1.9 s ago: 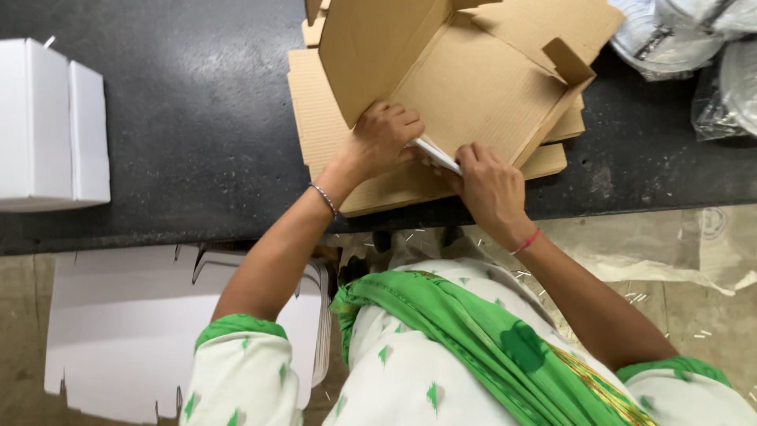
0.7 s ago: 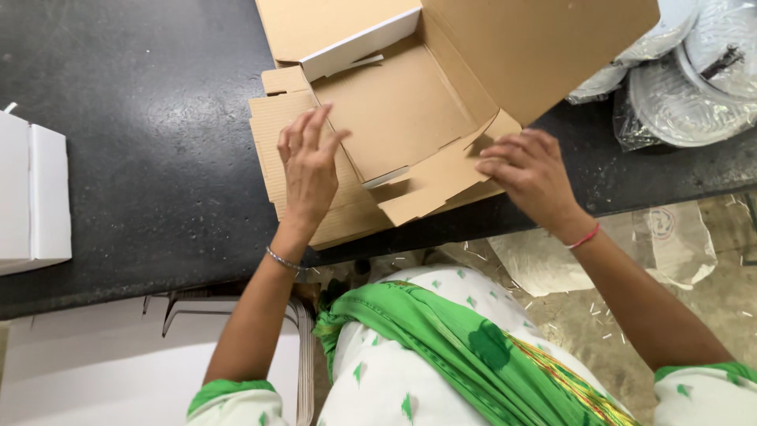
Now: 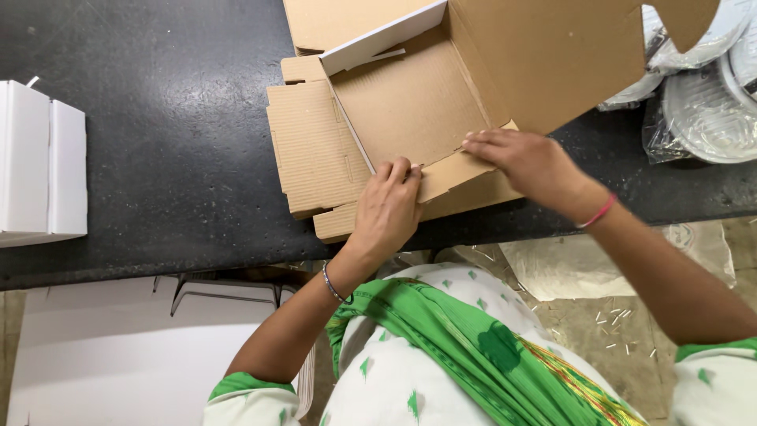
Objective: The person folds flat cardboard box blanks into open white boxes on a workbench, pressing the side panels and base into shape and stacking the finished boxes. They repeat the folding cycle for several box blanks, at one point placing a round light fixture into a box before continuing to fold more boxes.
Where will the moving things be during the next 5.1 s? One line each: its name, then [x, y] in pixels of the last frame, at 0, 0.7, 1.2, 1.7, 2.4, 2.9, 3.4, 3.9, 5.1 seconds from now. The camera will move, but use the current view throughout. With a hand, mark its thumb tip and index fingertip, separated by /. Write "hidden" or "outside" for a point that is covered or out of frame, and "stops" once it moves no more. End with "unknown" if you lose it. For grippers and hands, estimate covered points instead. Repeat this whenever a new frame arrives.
white cardboard box: [408, 95] [408, 89] [406, 91] [406, 99] [421, 118] [419, 114] [419, 106] [428, 109] [424, 99]
round light fixture in plastic wrap: [698, 33] [698, 33] [698, 33] [698, 33] [698, 33] [698, 33] [698, 33] [669, 8] [424, 114]
left hand: [415, 202]/[417, 169] [412, 155]/[399, 148] [438, 161]/[419, 158] [459, 155]/[434, 157] [424, 198]/[432, 191] [399, 196]/[421, 188] [424, 187]/[441, 173] [400, 189]/[398, 168] outside
right hand: [505, 157]/[467, 141] [499, 113]/[464, 108] [454, 163]/[454, 135] [465, 149]/[470, 138] [386, 125]/[381, 120] [555, 147]/[534, 147] [616, 75]/[647, 41] [626, 75]/[650, 34] outside

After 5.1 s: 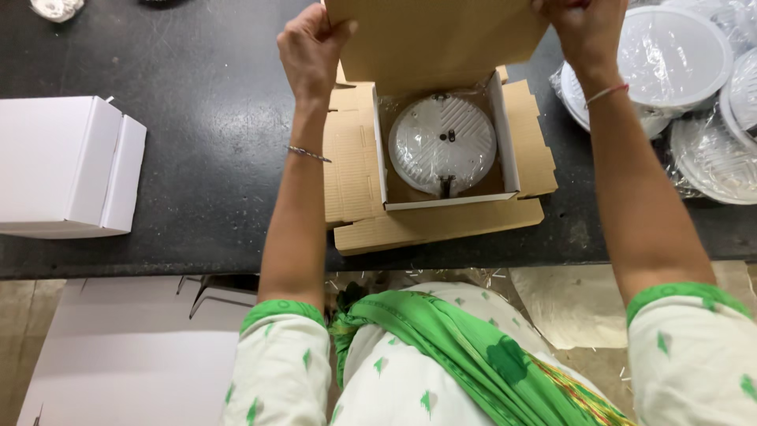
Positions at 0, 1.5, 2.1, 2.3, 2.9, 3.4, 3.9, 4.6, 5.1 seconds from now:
white cardboard box: [444, 130] [445, 111] [437, 66] [437, 65] [441, 69] [449, 96] [363, 157] [28, 171] [4, 165]
left hand: [352, 23]/[342, 18] [374, 134]/[332, 67] outside/[342, 1] outside [357, 52]/[354, 28] [363, 139]/[362, 110] [361, 244]/[347, 220] [36, 206]/outside [92, 179]/outside
right hand: outside/[549, 4] [539, 106]/[538, 61] unknown

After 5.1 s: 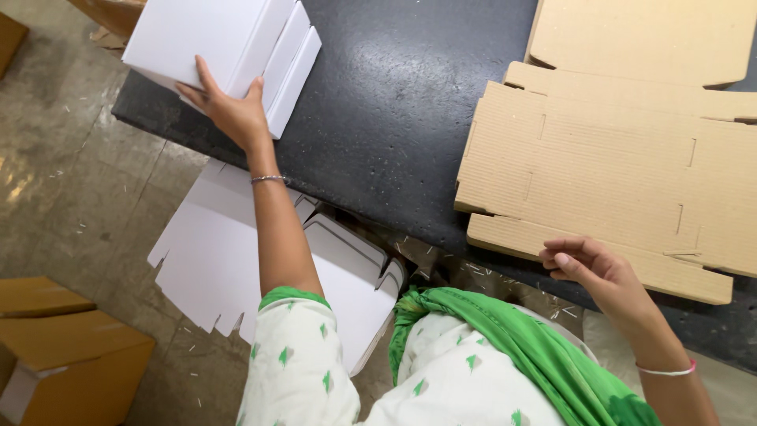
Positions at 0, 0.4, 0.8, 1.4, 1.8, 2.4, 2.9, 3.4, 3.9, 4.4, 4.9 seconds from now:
white cardboard box: [207, 41] [243, 29] [259, 31] stops
white cardboard box: [615, 160] [615, 160] [615, 160] [606, 171] [605, 164] [614, 156] [622, 149] [603, 148] [616, 160] [602, 155] [608, 150]
left hand: [262, 78]/[191, 50] [242, 88]/[163, 56] [449, 176]/[426, 150] [461, 174]/[437, 158] [455, 183]/[433, 163] [473, 190]/[470, 176] [584, 231]/[572, 181] [567, 151]/[542, 134] [548, 106]/[530, 100] [569, 130]/[563, 104] [588, 100]/[579, 106]
right hand: [563, 258]/[549, 246] [701, 234]/[691, 228] [688, 288]/[693, 303] [679, 254]/[716, 230] [735, 251]/outside [754, 255]/[743, 237] [610, 233]/[666, 201] [713, 172]/[662, 173] [702, 130]/[687, 131] [651, 146]/[691, 123] [661, 120]/[652, 126]

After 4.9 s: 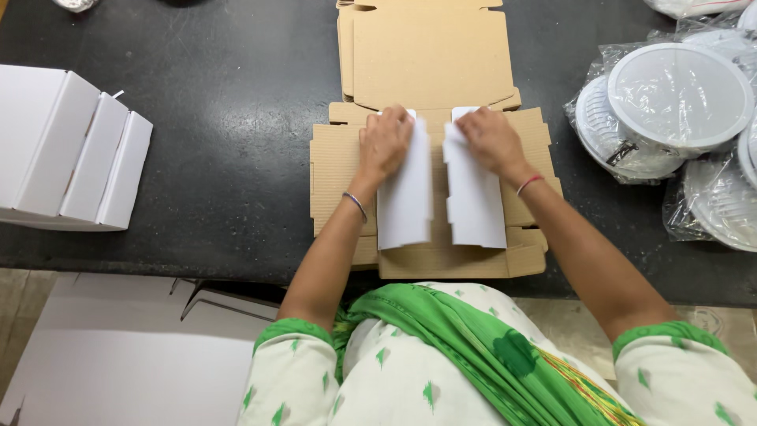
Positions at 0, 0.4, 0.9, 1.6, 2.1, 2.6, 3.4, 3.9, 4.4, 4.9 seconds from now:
white cardboard box: [438, 154] [443, 180] [441, 183] [443, 176] [443, 161] [444, 170] [456, 174] [449, 169] [484, 149] [484, 147]
left hand: [407, 119]/[405, 124] [354, 84]/[368, 104] [313, 251]/[320, 251] [407, 248]/[402, 219] [321, 100]/[343, 94] [348, 97]/[379, 106] [399, 149]/[374, 129] [385, 154]/[360, 128] [462, 233]/[454, 196] [455, 209]/[441, 198]
right hand: [461, 121]/[462, 127] [546, 62]/[515, 101] [631, 219]/[594, 224] [457, 287]/[450, 255] [459, 235]/[455, 228] [462, 237]/[456, 232] [439, 253]/[423, 247] [397, 244]/[413, 214] [490, 226]/[483, 203] [477, 217]/[482, 212]

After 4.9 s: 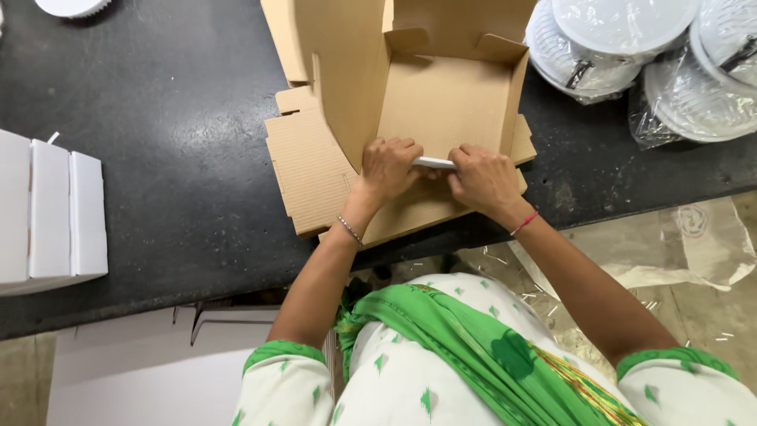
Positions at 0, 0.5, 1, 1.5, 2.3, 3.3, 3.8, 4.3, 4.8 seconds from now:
white cardboard box: [444, 101] [427, 128] [403, 121] [397, 112] [397, 116] [395, 120] [397, 120] [401, 120] [418, 137]
left hand: [430, 170]/[413, 162] [388, 170]/[386, 142] [389, 161]/[382, 144] [429, 178]/[424, 170] [443, 171]/[432, 159] [451, 173]/[430, 165] [457, 169]/[433, 169] [459, 164]/[439, 171] [456, 209]/[440, 177]
right hand: [452, 173]/[457, 167] [525, 116]/[496, 98] [509, 143]/[483, 123] [489, 120]/[470, 122] [486, 132]/[466, 128] [462, 169]/[460, 142] [455, 163]/[467, 141] [458, 163]/[470, 141] [419, 131]/[404, 121]

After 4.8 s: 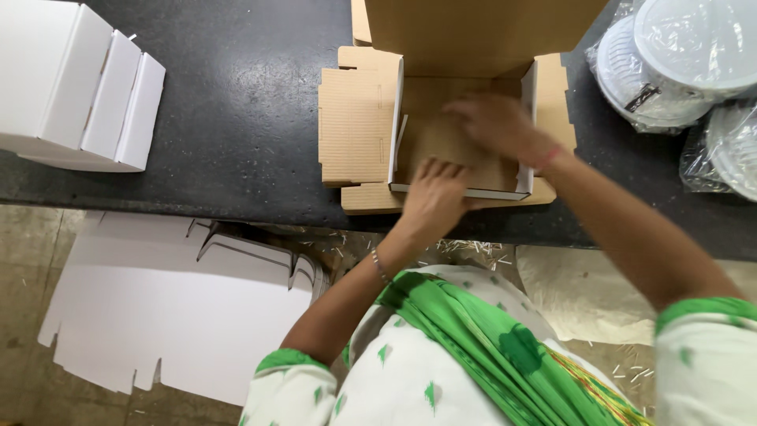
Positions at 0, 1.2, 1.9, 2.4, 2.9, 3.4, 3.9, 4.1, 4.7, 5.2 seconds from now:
white cardboard box: [461, 124] [455, 111] [457, 111] [457, 109] [457, 102] [469, 109] [457, 123] [459, 115] [463, 26] [463, 22]
round light fixture in plastic wrap: [700, 39] [722, 26] [678, 22] [473, 93] [470, 116] [470, 116] hidden hidden hidden hidden
left hand: [479, 202]/[473, 166] [448, 179]/[444, 182] [450, 176]/[449, 170] [378, 105]/[360, 83] outside [381, 117]/[395, 96] [415, 198]/[411, 153] [408, 191]/[402, 147] outside outside
right hand: [465, 120]/[453, 107] [658, 90]/[681, 68] outside [514, 124]/[520, 107] outside [567, 94]/[553, 78] [526, 183]/[524, 131] [535, 176]/[530, 129] outside outside

